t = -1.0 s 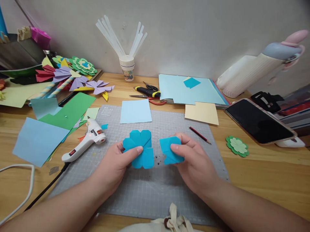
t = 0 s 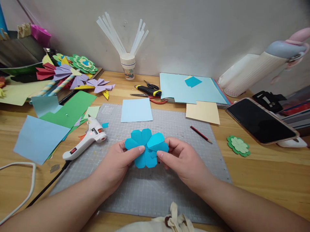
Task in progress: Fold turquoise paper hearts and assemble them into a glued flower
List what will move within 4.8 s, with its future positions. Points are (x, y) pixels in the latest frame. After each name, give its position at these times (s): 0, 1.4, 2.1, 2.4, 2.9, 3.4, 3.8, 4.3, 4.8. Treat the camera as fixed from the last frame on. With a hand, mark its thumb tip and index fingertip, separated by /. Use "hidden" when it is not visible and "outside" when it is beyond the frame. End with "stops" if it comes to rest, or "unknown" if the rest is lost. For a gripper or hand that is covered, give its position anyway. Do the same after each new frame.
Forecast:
turquoise paper flower: (142, 148) (145, 149) (145, 151) (146, 150) (146, 152) (145, 152) (148, 154) stops
folded turquoise paper heart: (157, 146) (156, 148) (157, 150) (157, 148) (156, 151) (155, 151) (159, 152) stops
left hand: (147, 146)/(146, 151) (148, 149)/(148, 152) (148, 150)/(150, 154) (148, 148)/(149, 153) (148, 149)/(148, 153) (147, 151)/(145, 157) (150, 154)/(148, 156) (152, 154)/(151, 159) (150, 152)/(149, 155)
right hand: (156, 153)/(159, 155) (160, 147)/(167, 157) (159, 146)/(166, 153) (160, 144)/(167, 154) (159, 148)/(167, 158) (155, 153)/(162, 157) (152, 155)/(154, 156) (154, 154)/(154, 157) (156, 150)/(162, 156)

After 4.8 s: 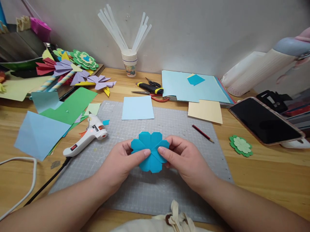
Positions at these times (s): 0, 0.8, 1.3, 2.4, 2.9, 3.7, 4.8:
turquoise paper flower: (150, 151) (150, 151) (150, 151) (149, 149) (150, 153) (153, 160) (149, 158)
left hand: (151, 150)/(150, 153) (151, 151)/(151, 152) (151, 151)/(152, 153) (150, 149)/(151, 150) (154, 154)/(153, 155) (155, 154)/(155, 163) (155, 159)/(151, 159)
right hand: (157, 148)/(163, 154) (159, 147)/(168, 154) (161, 144)/(168, 151) (158, 151)/(164, 157) (157, 151)/(162, 157) (154, 159)/(155, 160) (159, 148)/(167, 163)

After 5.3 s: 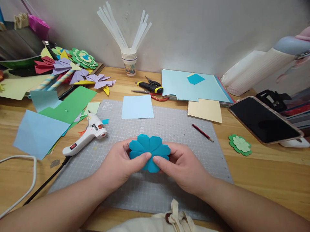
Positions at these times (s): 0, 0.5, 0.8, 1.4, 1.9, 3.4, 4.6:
turquoise paper flower: (150, 153) (149, 188) (153, 181) (149, 157) (148, 157) (151, 156) (150, 154)
right hand: (153, 158)/(156, 165) (160, 152)/(160, 176) (155, 165)/(156, 172) (155, 155)/(156, 164) (158, 152)/(159, 159) (159, 161)/(160, 161) (160, 156)/(162, 153)

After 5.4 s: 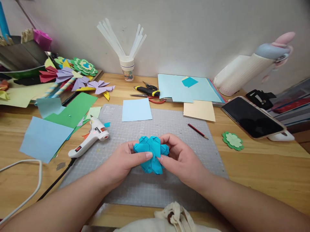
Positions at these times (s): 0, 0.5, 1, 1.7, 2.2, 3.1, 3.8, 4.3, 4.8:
turquoise paper flower: (151, 154) (127, 161) (83, 177) outside (46, 190) (40, 191) (35, 195) (41, 191) (31, 182)
white hot glue gun: (94, 134) (94, 134) (94, 134) (123, 157) (170, 149) (134, 200) (132, 204) (131, 205) (128, 195)
left hand: (154, 155)/(156, 155) (132, 162)/(135, 162) unknown
right hand: (155, 158)/(156, 148) (132, 168)/(131, 154) (62, 164)/(77, 154) (114, 191)/(113, 174) (147, 173)/(143, 157) outside/(108, 228) outside outside/(104, 229) (100, 231)/(114, 212)

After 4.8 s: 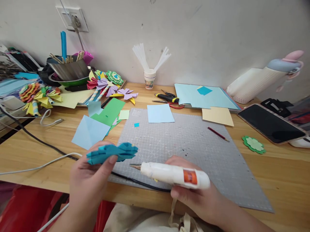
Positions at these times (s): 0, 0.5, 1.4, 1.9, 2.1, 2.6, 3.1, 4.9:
turquoise paper flower: (112, 153) (130, 148) (174, 132) (174, 134) (174, 134) (175, 136) (174, 135) (178, 139)
white hot glue gun: (173, 175) (154, 135) (148, 127) (148, 127) (148, 127) (148, 127) (148, 127) (188, 127)
left hand: (115, 152)/(113, 150) (131, 146)/(133, 147) (178, 133)/(175, 134) (176, 134)/(174, 132) (178, 135)/(173, 133) (178, 136)/(173, 135) (176, 136)/(173, 135) (183, 138)/(179, 142)
right hand: (167, 191)/(169, 183) (160, 134)/(161, 142) (181, 137)/(179, 137) (180, 140)/(179, 138) (182, 139)/(179, 139) (182, 138)/(181, 139) (181, 140)/(180, 139) (189, 140)/(190, 141)

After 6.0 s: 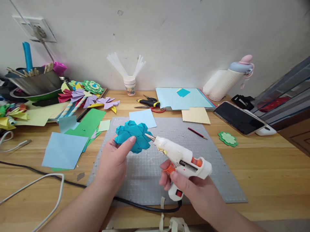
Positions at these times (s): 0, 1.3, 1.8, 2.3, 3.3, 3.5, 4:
turquoise paper flower: (133, 136) (136, 139) (136, 138) (133, 138) (147, 149) (147, 149) (148, 152)
white hot glue gun: (182, 161) (182, 170) (182, 167) (181, 165) (129, 140) stops
left hand: (137, 135)/(139, 136) (139, 140)/(141, 145) (139, 139)/(142, 135) (139, 140)/(140, 144) (150, 147)/(154, 147) (152, 149)/(152, 149) (153, 151)/(151, 153)
right hand: (171, 170)/(163, 169) (167, 183)/(164, 178) (166, 177)/(162, 171) (167, 175)/(164, 173) (164, 127)/(157, 146) (155, 143)/(159, 154) (154, 149)/(158, 155)

